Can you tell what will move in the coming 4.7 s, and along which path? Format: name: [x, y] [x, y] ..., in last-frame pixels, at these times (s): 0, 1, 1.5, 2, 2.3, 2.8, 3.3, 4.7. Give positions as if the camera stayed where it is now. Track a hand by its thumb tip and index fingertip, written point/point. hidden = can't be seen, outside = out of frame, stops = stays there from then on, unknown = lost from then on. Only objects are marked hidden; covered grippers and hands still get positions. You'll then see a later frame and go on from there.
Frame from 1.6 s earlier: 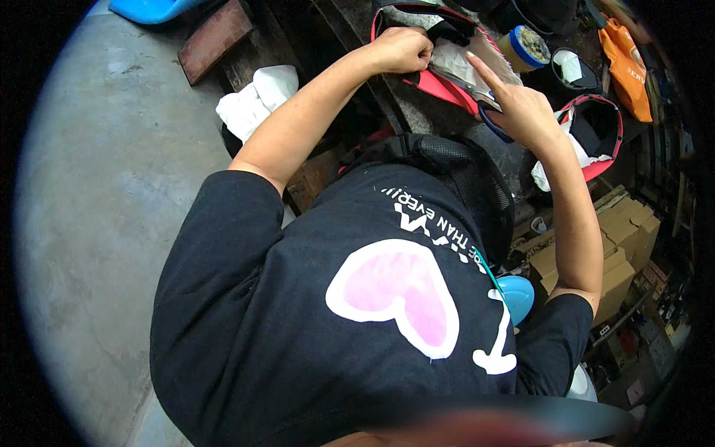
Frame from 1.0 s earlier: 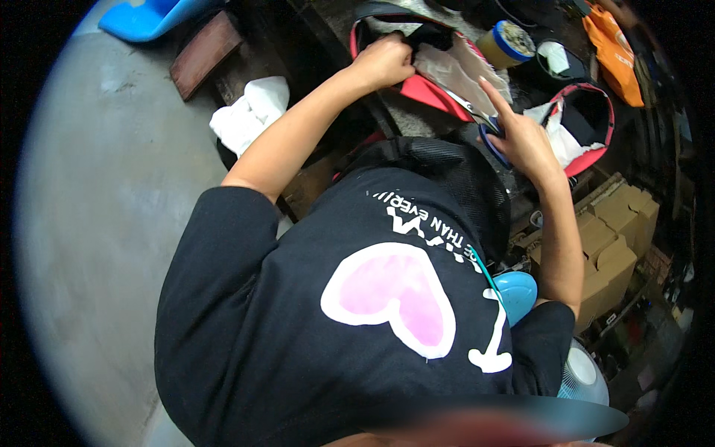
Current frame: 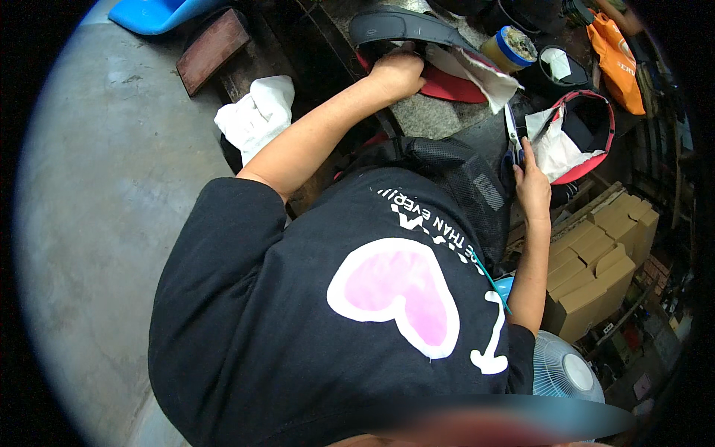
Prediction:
blue-handled scissors: [513, 139] [512, 124] stops
left hand: [423, 81]/[410, 68] [422, 76]/[414, 60] [415, 58]/[417, 49] [420, 63]/[416, 53] [427, 71]/[420, 56] [423, 78]/[421, 65] [424, 59]/[425, 52] [418, 64]/[420, 64]
right hand: [517, 166]/[525, 137] [452, 88]/[443, 68] [446, 95]/[436, 81] [441, 95]/[436, 72] [448, 96]/[442, 73] [440, 85]/[435, 69] [424, 98]/[430, 68] [431, 105]/[425, 83]

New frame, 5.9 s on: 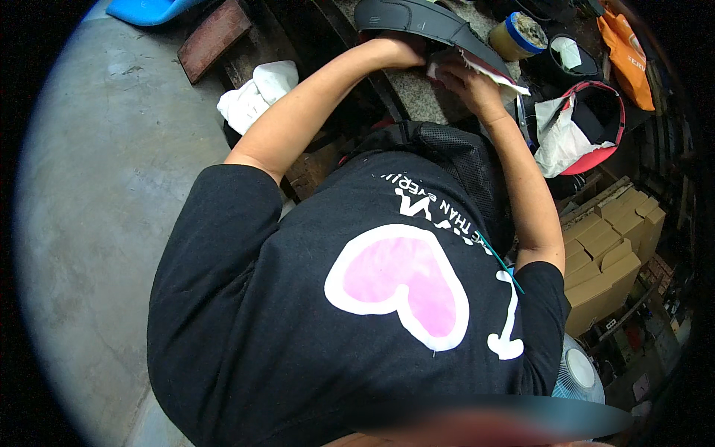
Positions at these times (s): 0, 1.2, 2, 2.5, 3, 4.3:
left hand: [420, 61]/[417, 51] [426, 60]/[438, 59] [415, 62]/[422, 52] [408, 77]/[427, 67] [419, 59]/[432, 50] [469, 82]/[467, 71]
right hand: [442, 78]/[440, 65] [447, 87]/[428, 72] [468, 89]/[449, 78] [468, 75]/[459, 61] [436, 90]/[437, 69] [511, 106]/[507, 95]

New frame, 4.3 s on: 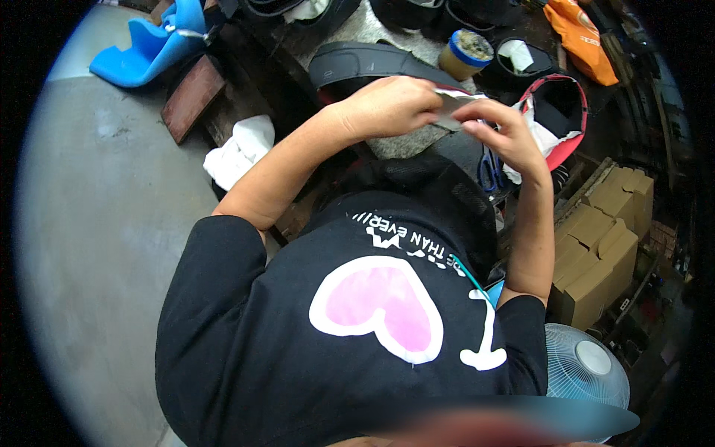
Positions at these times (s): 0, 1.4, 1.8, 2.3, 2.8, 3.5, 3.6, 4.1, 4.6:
red and black shoe upper with white lining: [397, 78] [399, 88] [393, 76] [390, 78] [389, 80] [391, 87] [387, 85] [463, 76] [537, 129]
left hand: [424, 112]/[421, 102] [434, 69]/[447, 55] [379, 95]/[372, 88] [381, 100]/[375, 94] [376, 91]/[372, 83] [371, 104]/[370, 92] [369, 103]/[369, 93] [413, 122]/[426, 109] [498, 144]/[509, 99]
right hand: [465, 126]/[461, 116] [500, 88]/[485, 73] [419, 120]/[404, 109] [408, 115]/[392, 93] [399, 123]/[380, 103] [413, 135]/[394, 124] [416, 124]/[405, 102] [535, 114]/[557, 102] [537, 154]/[574, 169]

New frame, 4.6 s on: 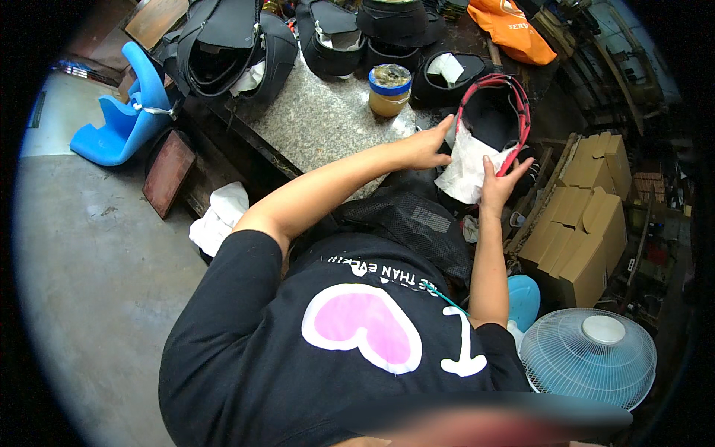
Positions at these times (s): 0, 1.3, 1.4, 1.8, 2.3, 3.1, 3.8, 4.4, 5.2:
red and black shoe upper with white lining: [485, 134] [489, 114] stops
red and black shoe upper with white lining: hidden [347, 141] [350, 134] [344, 126] [337, 124] [338, 135] [345, 133] [349, 133] [352, 132]
left hand: [448, 162]/[450, 115] [304, 72]/[296, 62] [312, 83]/[304, 69] [344, 122]/[336, 108] [384, 181]/[389, 168] [341, 177]/[343, 144] [360, 138]/[354, 115] [371, 130]/[370, 117] [364, 119]/[362, 112]
right hand: [490, 158]/[531, 159] [383, 154]/[383, 103] [377, 147]/[381, 99] [370, 141]/[384, 96] [362, 138]/[383, 92] [373, 145]/[373, 101] [379, 131]/[377, 106] [381, 122]/[388, 111] [375, 124]/[387, 104]

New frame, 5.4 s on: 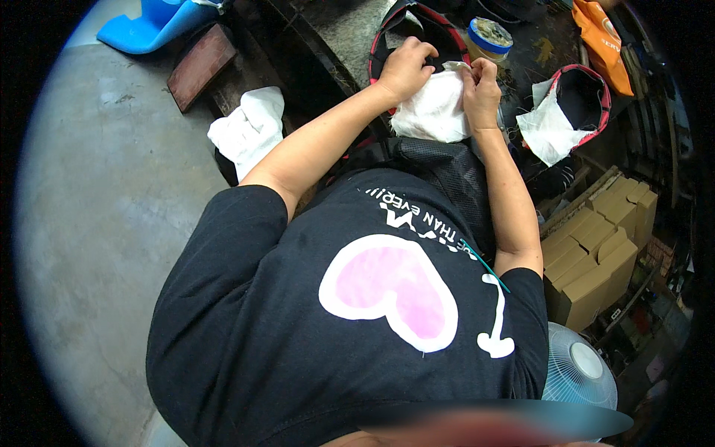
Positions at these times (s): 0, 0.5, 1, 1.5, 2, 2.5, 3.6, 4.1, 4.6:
red and black shoe upper with white lining: [422, 69] [424, 71] [425, 72] [424, 71] [424, 71] [428, 71] [435, 80] stops
left hand: [430, 65]/[433, 54] [439, 71]/[439, 56] [442, 70]/[445, 59] [439, 62]/[442, 57] [444, 65]/[437, 56] [453, 75]/[449, 61] [458, 81]/[455, 66] [442, 85]/[444, 67] [439, 84]/[444, 76]
right hand: [463, 67]/[476, 62] [454, 72]/[475, 63] [460, 75]/[476, 73] [459, 76]/[475, 74] [459, 72]/[473, 71] [465, 66]/[470, 73] [488, 73]/[498, 65] [458, 83]/[458, 65] [464, 85]/[463, 68]

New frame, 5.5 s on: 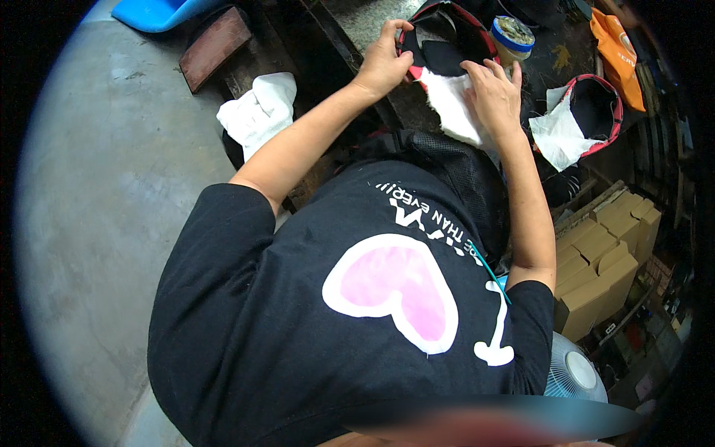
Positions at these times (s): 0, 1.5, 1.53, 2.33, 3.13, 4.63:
red and black shoe upper with white lining: [449, 69] [448, 64] [448, 63] [442, 65] stops
left hand: [410, 56]/[407, 30] [428, 70]/[425, 57] [428, 70]/[425, 59] [414, 72]/[410, 64] [417, 70]/[419, 56] [413, 56]/[426, 46]
right hand: [471, 83]/[463, 61] [449, 91]/[443, 82] [449, 91]/[443, 82] [439, 92]/[434, 80] [441, 94]/[434, 82] [423, 85]/[433, 79]

